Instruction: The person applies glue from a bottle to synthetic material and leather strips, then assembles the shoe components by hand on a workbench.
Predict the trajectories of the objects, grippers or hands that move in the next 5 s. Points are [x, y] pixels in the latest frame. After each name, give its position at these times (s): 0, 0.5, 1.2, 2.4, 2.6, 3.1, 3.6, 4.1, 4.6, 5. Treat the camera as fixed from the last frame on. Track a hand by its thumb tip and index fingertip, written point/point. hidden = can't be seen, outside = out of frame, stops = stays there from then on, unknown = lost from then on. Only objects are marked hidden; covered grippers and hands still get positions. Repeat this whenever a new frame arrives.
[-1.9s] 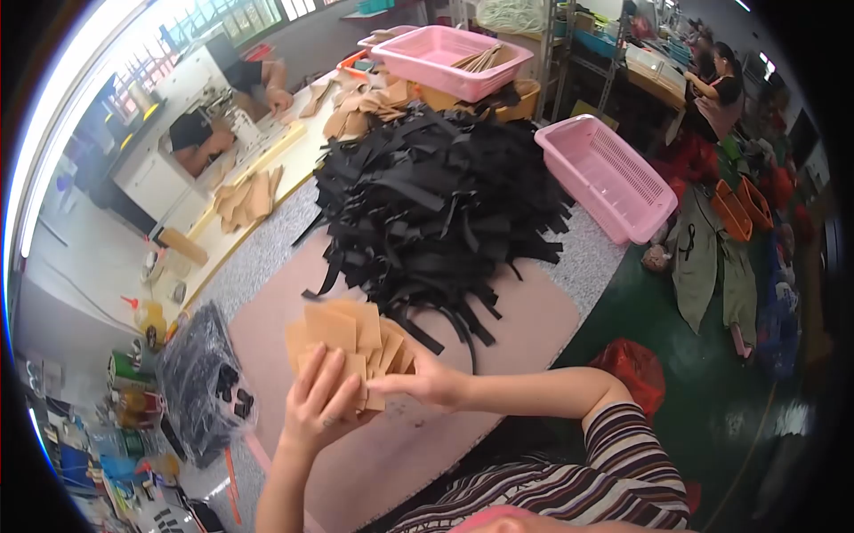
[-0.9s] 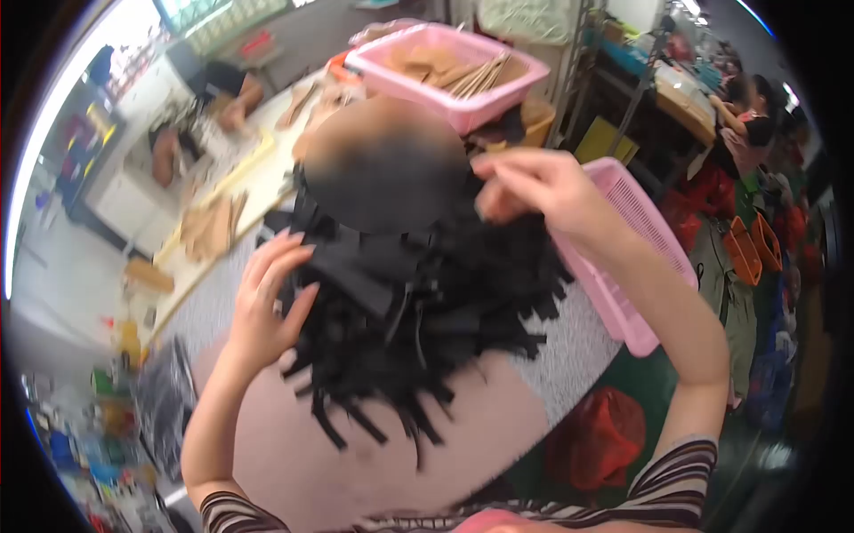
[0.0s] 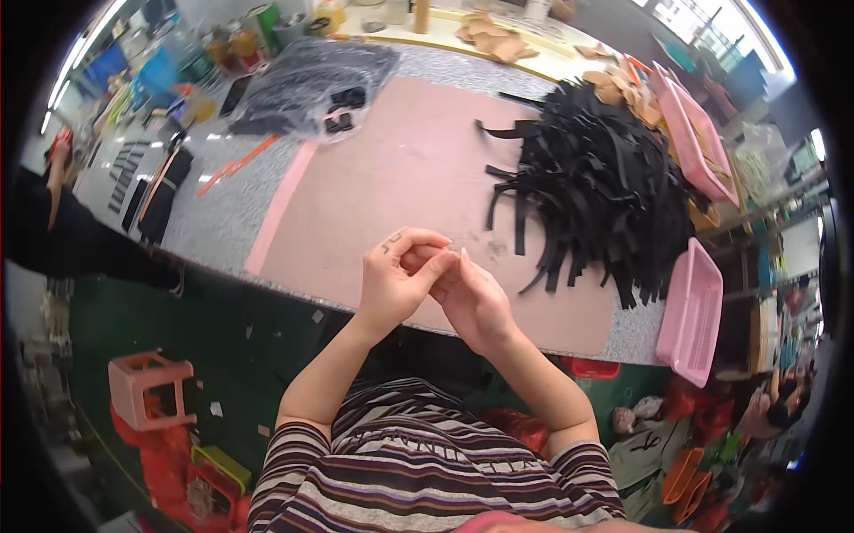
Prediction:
orange template strips: [240, 164] [240, 164] [242, 171] [210, 174] [214, 132] stops
glue bottle with red nozzle: [330, 12] [330, 12] [330, 12] [330, 12] [330, 12] [330, 12] [335, 12] [345, 10] outside [345, 48]
left hand: [444, 255]/[442, 239] [337, 257]/[329, 249] [246, 186]/[241, 181] [203, 186]/[199, 189] [197, 147]/[183, 145] [318, 34]/[318, 32] outside outside outside [335, 10]/[340, 3]
right hand: [464, 252]/[419, 249] [362, 254]/[336, 253] [417, 278]/[415, 263] [414, 282]/[415, 270] [413, 283]/[414, 270] [445, 260]/[451, 239] [455, 254]/[456, 240] [456, 264]/[456, 248] [452, 255]/[456, 240] [414, 178]/[444, 142]

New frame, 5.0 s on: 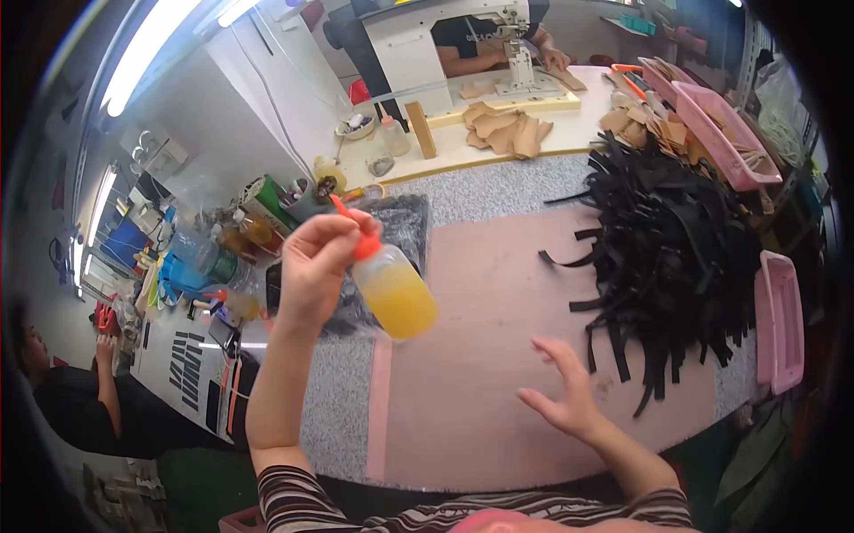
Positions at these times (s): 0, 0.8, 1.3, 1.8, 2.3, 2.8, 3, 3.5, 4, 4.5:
glue bottle with red nozzle: [391, 286] [490, 474] [494, 469] [485, 485] [502, 439] [385, 424] stops
clear plastic bag of black pieces: [374, 247] [374, 247] [374, 247] [374, 247] [374, 247] [374, 247] [374, 247] [343, 244] [356, 302] [333, 251]
left hand: [351, 234]/[352, 225] [462, 492]/[454, 493] [480, 489]/[471, 493] [459, 493]/[452, 492] [319, 513]/outside [306, 429]/[310, 430] [308, 355]/[287, 334] [263, 276]/[261, 260] [276, 337]/[275, 322] [236, 282]/[234, 275]
right hand: [521, 392]/[538, 341] [469, 484]/[495, 453] [475, 490]/[488, 448] [486, 528]/[464, 490] [500, 482]/[495, 442] [392, 445]/[377, 400] [403, 367]/[405, 327] [359, 226]/[348, 216] [356, 275]/[367, 288] [300, 176]/[299, 190]

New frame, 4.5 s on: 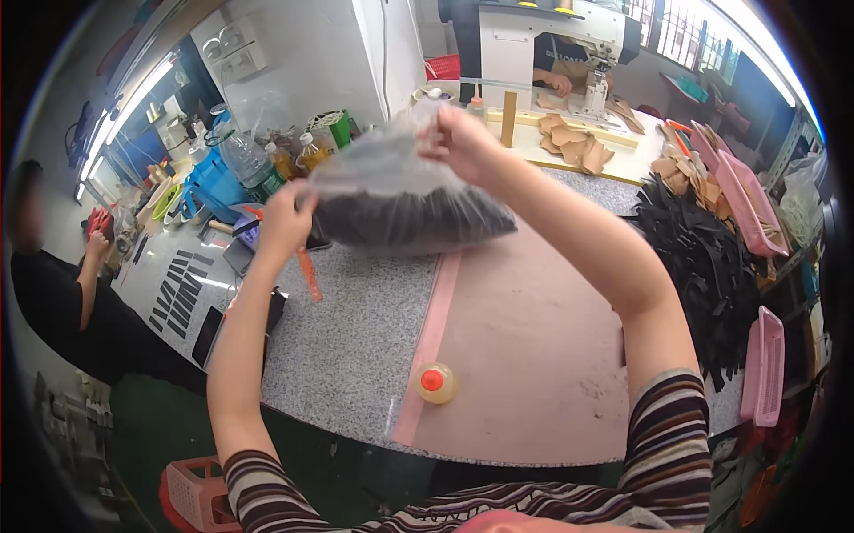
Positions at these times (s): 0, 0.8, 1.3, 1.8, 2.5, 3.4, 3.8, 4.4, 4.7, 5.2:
glue bottle with red nozzle: [435, 384] [435, 384] [435, 384] [435, 384] [435, 384] [435, 384] [435, 384] [452, 300] [449, 306] [449, 306]
clear plastic bag of black pieces: [404, 200] [380, 174] stops
left hand: [315, 192]/[310, 186] [391, 231]/[366, 195] [392, 241]/[375, 205] [390, 242]/[371, 207] [388, 241]/[371, 206] [384, 243]/[366, 208] [413, 323]/[407, 285] [462, 329]/[438, 277] [343, 333]/[335, 313] [211, 249]/[210, 243]
right hand: [437, 108]/[433, 121] [466, 146]/[469, 145] [445, 176]/[444, 159] [449, 167]/[443, 160] [470, 152]/[468, 149] [505, 165]/[507, 160] [556, 311]/[553, 298] [453, 410]/[438, 406] [393, 395]/[367, 385] [366, 399]/[332, 379]

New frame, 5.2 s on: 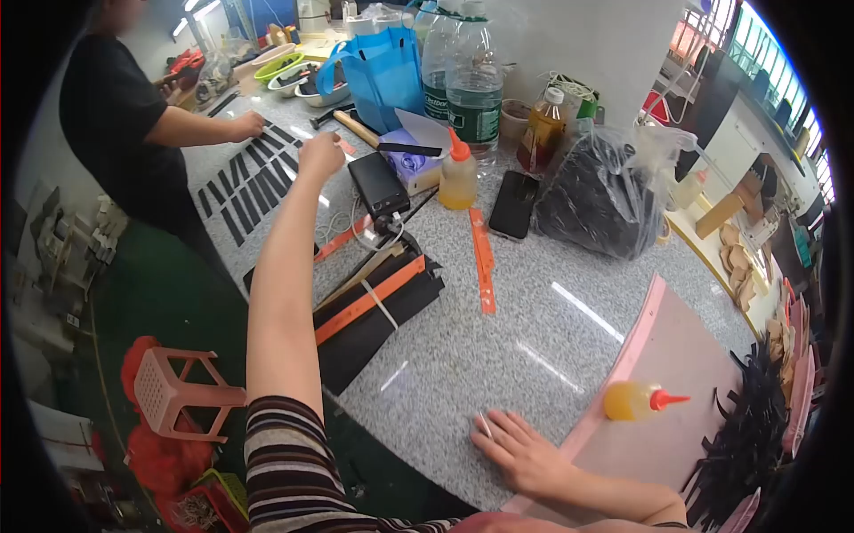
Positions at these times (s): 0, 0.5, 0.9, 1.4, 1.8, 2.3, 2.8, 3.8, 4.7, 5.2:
glue bottle with red nozzle: [631, 400] [631, 400] [631, 400] [631, 400] [631, 400] [631, 400] [631, 400] [631, 400] [631, 400] [587, 454]
thin clear pen refill: hidden hidden hidden hidden [569, 502] [528, 527] [604, 491] hidden hidden hidden
left hand: [336, 149]/[335, 140] [339, 128]/[338, 132] [335, 125]/[333, 123] [468, 410]/[489, 395] [505, 500]/[524, 479] [483, 521]/[498, 508] [449, 484]/[454, 458] [483, 456]/[489, 453] [498, 454]/[500, 442] [607, 472]/[606, 429]
right hand: [502, 465]/[477, 433] [494, 463]/[475, 431] [500, 460]/[478, 430] [561, 444]/[536, 425] [584, 498]/[542, 498] [532, 526]/[495, 529] [610, 491]/[603, 486] [628, 120]/[626, 123] [685, 434]/[687, 417] [612, 470]/[620, 458]

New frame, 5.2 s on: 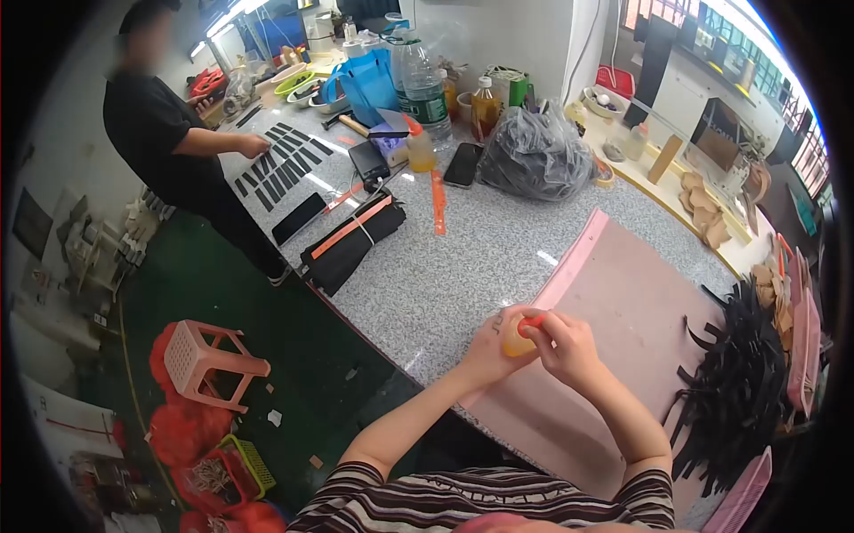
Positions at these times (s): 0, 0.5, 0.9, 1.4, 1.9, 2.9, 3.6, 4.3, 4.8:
glue bottle with red nozzle: [519, 336] [431, 267] stops
orange and yellow snips: hidden hidden [636, 209] [609, 178] [598, 167] hidden [338, 110] hidden hidden
left hand: [540, 353]/[529, 308] [453, 283]/[426, 247] unknown
right hand: [527, 331]/[530, 317] [584, 418]/[588, 402] [593, 464]/[606, 446] [620, 478]/[640, 462] [620, 475]/[637, 463] [627, 465]/[640, 453] [627, 463]/[640, 450] [631, 476]/[643, 464] [623, 495]/[638, 492]

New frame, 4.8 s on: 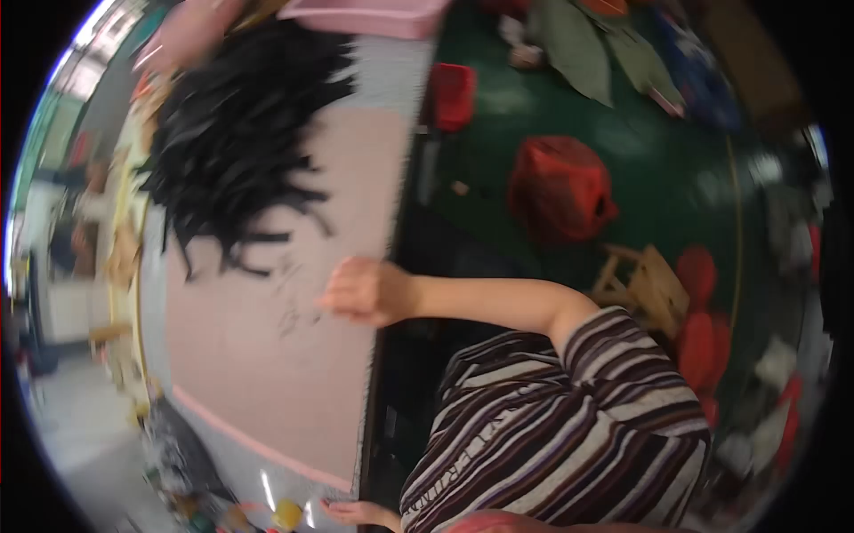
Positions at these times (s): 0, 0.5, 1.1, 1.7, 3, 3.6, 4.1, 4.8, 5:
red plastic bag of black scraps: [560, 189] [560, 189] [565, 181] [558, 153] [483, 177] stops
forked black synthetic piece: hidden hidden hidden hidden [522, 166] [407, 240] [293, 321] [254, 371] [254, 371]
left hand: [328, 501]/[319, 498] [441, 273]/[430, 246] [438, 139]/[435, 122] [445, 149]/[433, 138] [450, 139]/[445, 122] [317, 242]/[303, 250] [294, 394]/[278, 380] [288, 516]/[274, 498] [274, 496]/[262, 475]
right hand: [342, 314]/[324, 304] [538, 234]/[537, 236] [578, 191]/[598, 187] [496, 151]/[495, 162] [527, 157]/[529, 166] [437, 195]/[437, 192] [311, 241]/[300, 232] [331, 342]/[306, 318] [335, 384]/[304, 365]

